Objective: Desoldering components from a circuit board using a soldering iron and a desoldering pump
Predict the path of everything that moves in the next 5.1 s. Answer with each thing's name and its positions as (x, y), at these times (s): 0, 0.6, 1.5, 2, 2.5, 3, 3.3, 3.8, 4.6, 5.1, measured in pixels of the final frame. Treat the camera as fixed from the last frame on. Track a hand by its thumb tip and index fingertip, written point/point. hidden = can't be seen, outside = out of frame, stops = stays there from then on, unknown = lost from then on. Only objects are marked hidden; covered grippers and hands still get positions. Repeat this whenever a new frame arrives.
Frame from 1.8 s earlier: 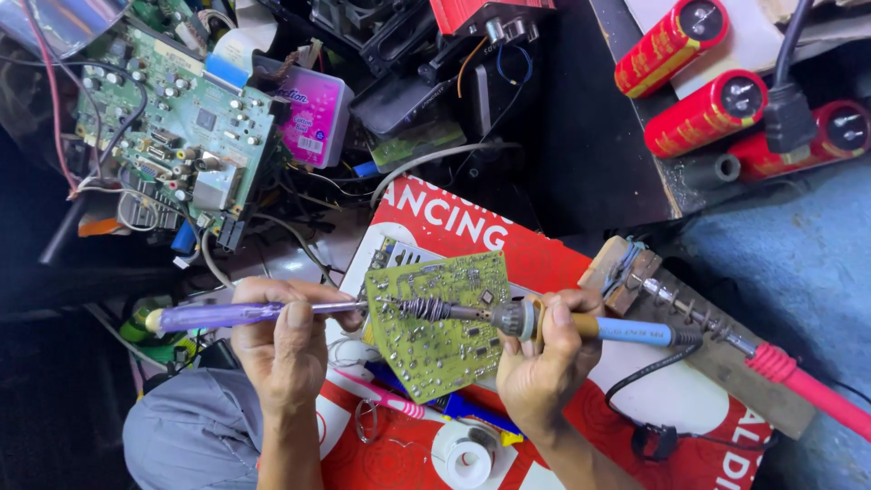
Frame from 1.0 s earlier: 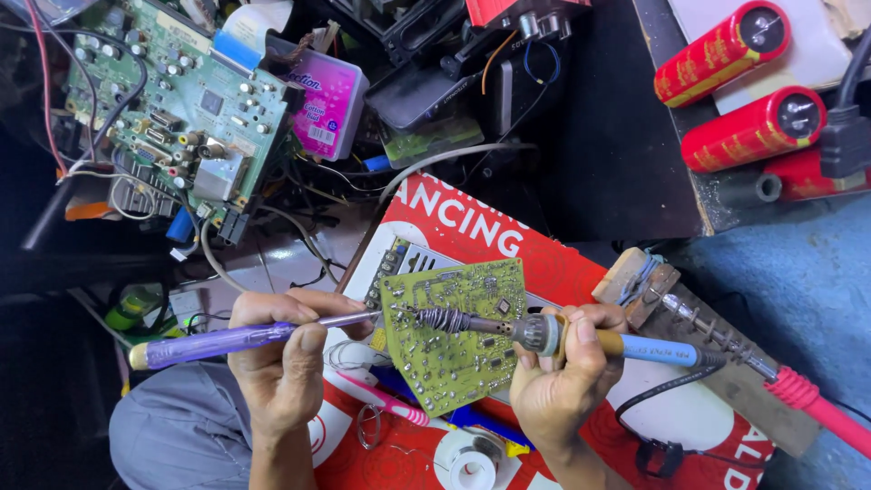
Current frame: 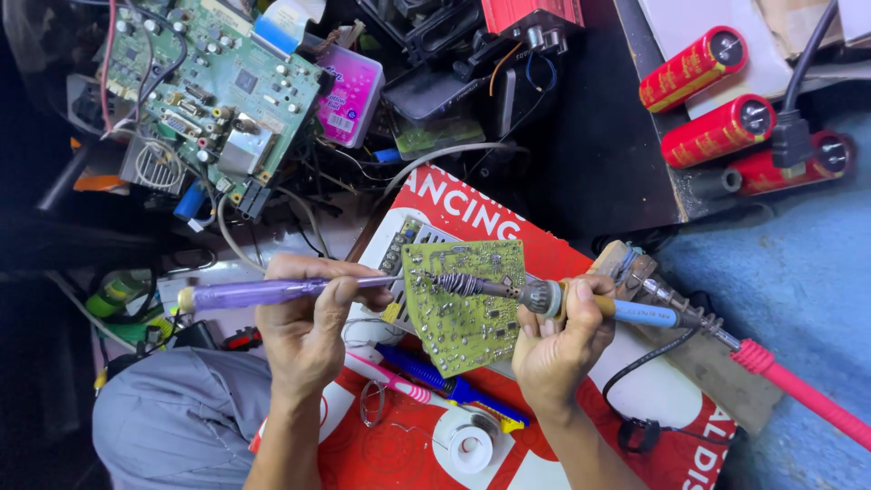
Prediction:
purple tester screwdriver: (286, 290) (280, 307) (287, 301) stops
yellow-green circuit board: (464, 304) (449, 321) (456, 316) stops
left hand: (345, 282)/(345, 276) (336, 297)/(332, 289) (343, 292)/(339, 282) stops
right hand: (583, 286)/(575, 299) (579, 281)/(571, 298) (580, 274)/(572, 288) (583, 267)/(575, 282) (578, 270)/(572, 285) stops

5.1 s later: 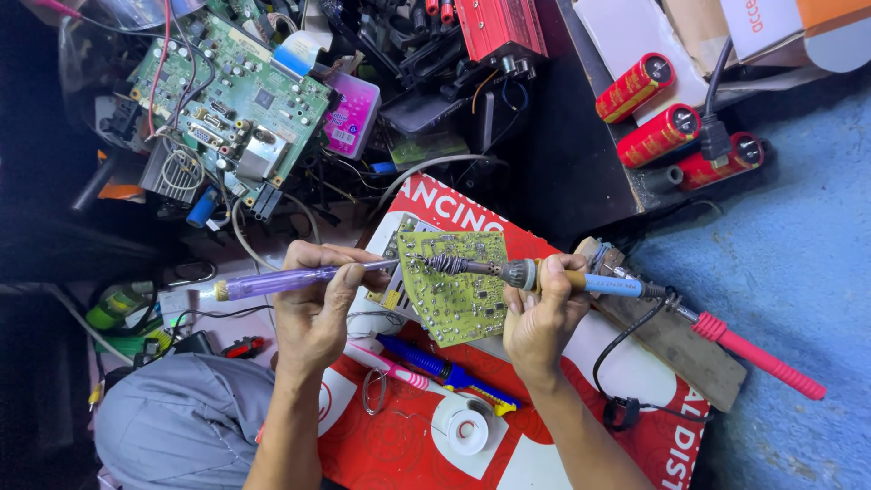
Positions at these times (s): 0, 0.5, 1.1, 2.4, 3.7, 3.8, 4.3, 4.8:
purple tester screwdriver: (305, 278) (306, 276) (306, 277) (336, 300) (374, 217) stops
left hand: (357, 266)/(353, 265) (361, 265)/(355, 265) (362, 265)/(358, 266) (376, 279)/(366, 264) (407, 241)/(418, 213) (403, 241)/(416, 214) (410, 237)/(418, 213) (410, 235)/(418, 216)

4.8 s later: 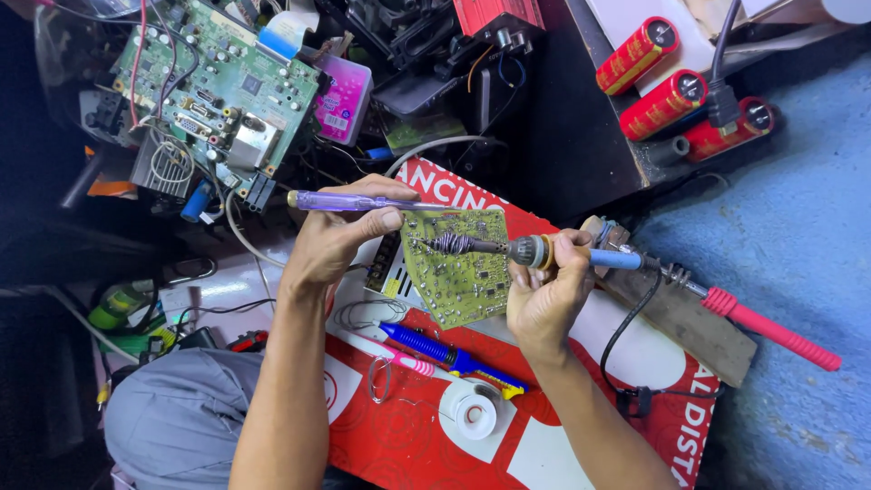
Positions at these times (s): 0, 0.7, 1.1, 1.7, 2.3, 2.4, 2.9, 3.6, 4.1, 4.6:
purple tester screwdriver: (370, 204) (374, 203) (372, 204) (302, 193) (282, 199) (288, 202) (307, 205) (306, 216) stops
yellow-green circuit board: (456, 265) (458, 264) (457, 264) (450, 265) (430, 273) (429, 273) (450, 269) (458, 268) (459, 266) (463, 263)
left hand: (405, 217)/(413, 196) (406, 216)/(414, 197) (403, 217)/(411, 196) (356, 201)/(370, 207) (342, 210)/(348, 200) (349, 214)/(352, 200) (354, 217)/(355, 205) (368, 226)/(363, 213) stops

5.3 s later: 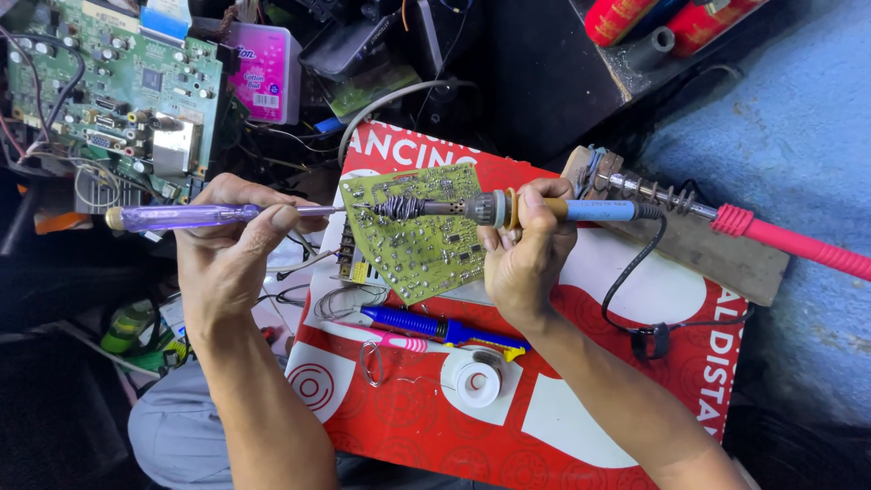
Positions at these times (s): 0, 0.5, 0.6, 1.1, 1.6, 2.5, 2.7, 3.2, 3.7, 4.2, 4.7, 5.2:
purple tester screwdriver: (225, 215) (225, 215) (225, 216) (222, 215) (223, 211) (234, 201) (241, 194) (233, 221) (237, 216) (242, 220) (242, 223) (249, 236)
blue-handled soldering iron: (510, 208) (510, 207) (511, 207) (506, 222) (501, 248) (504, 247) (498, 245) stops
yellow-green circuit board: (415, 231) (416, 231) (416, 232) (414, 230) (414, 231) (414, 231) (415, 229) (407, 232) (409, 230) (407, 232) (408, 233) (394, 238)
left hand: (301, 213)/(289, 203) (300, 214)/(288, 206) (299, 215)/(286, 205) (299, 211)/(285, 205) (296, 207)/(286, 199) (293, 197)/(292, 197) (290, 194)/(293, 195) (293, 203)/(294, 208) (299, 199)/(300, 194) (305, 206)/(306, 196) (299, 201)/(300, 204) (296, 209)/(300, 216)
right hand: (529, 191)/(524, 198) (525, 187)/(525, 197) (527, 189)/(527, 196) (517, 206)/(526, 210) (507, 244)/(503, 238) (521, 244)/(535, 246) (515, 246)/(532, 247) (512, 246)/(532, 248) (512, 240)/(530, 247) (513, 236)/(529, 243) stops

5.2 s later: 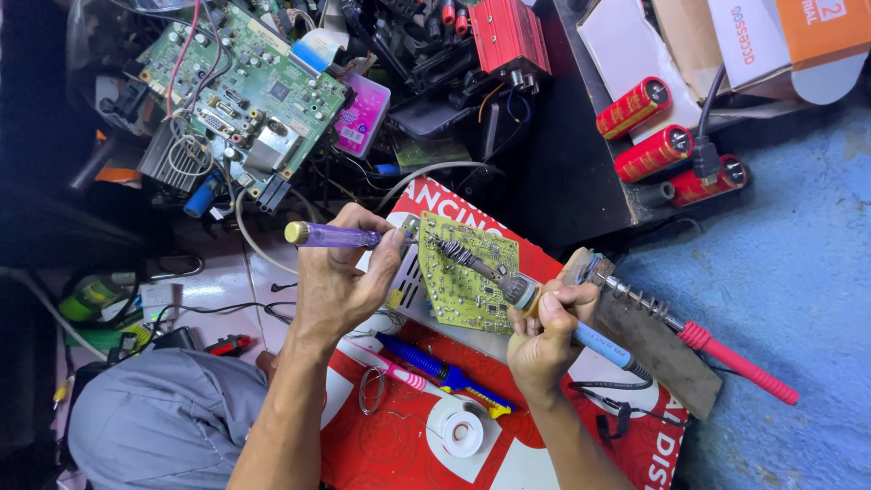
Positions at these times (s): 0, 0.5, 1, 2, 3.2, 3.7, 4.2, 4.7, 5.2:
purple tester screwdriver: (350, 237) (345, 243) (340, 255) (345, 245) (355, 237) (339, 238) (363, 221) stops
yellow-green circuit board: (468, 272) (455, 273) (440, 273) (477, 268) (470, 267) stops
left hand: (398, 227)/(395, 233) (390, 233)/(386, 246) (384, 239)/(377, 249) (401, 233)/(392, 244) (405, 229)/(398, 243) (395, 231)/(387, 241) (412, 223)/(414, 209) stops
right hand: (548, 296)/(558, 303) (551, 284)/(558, 289) (552, 270)/(553, 276) (561, 277)/(566, 281) (547, 283)/(557, 287) (545, 284)/(554, 288) (549, 281)/(556, 285) (549, 277)/(560, 281) (554, 269)/(552, 270)

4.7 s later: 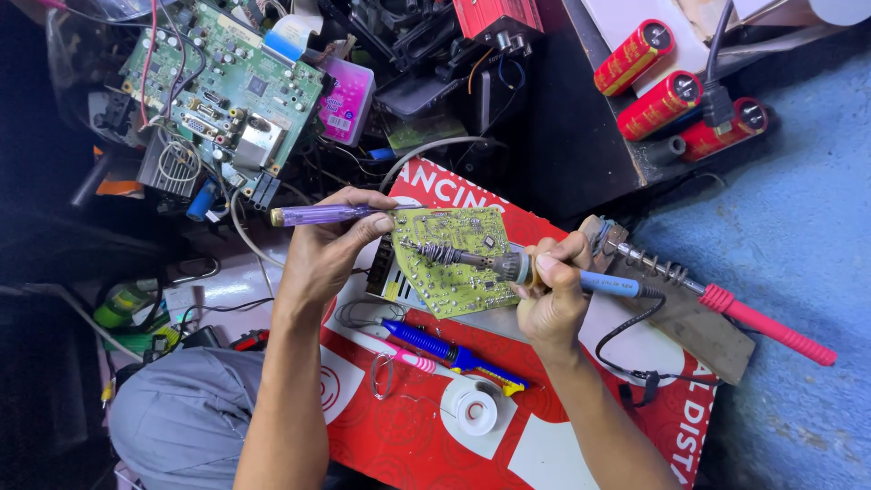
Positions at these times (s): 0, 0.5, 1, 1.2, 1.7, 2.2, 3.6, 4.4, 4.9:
purple tester screwdriver: (343, 214) (341, 215) (337, 216) (337, 215) (337, 217) (338, 217) (329, 243) (324, 246) (311, 257)
left hand: (395, 216)/(393, 200) (396, 220)/(394, 201) (391, 218)/(391, 200) (393, 218)/(393, 202) (394, 220)/(394, 205) (397, 223)/(394, 207) (382, 243)/(385, 223) (390, 251)/(379, 227) (357, 232)/(344, 217)

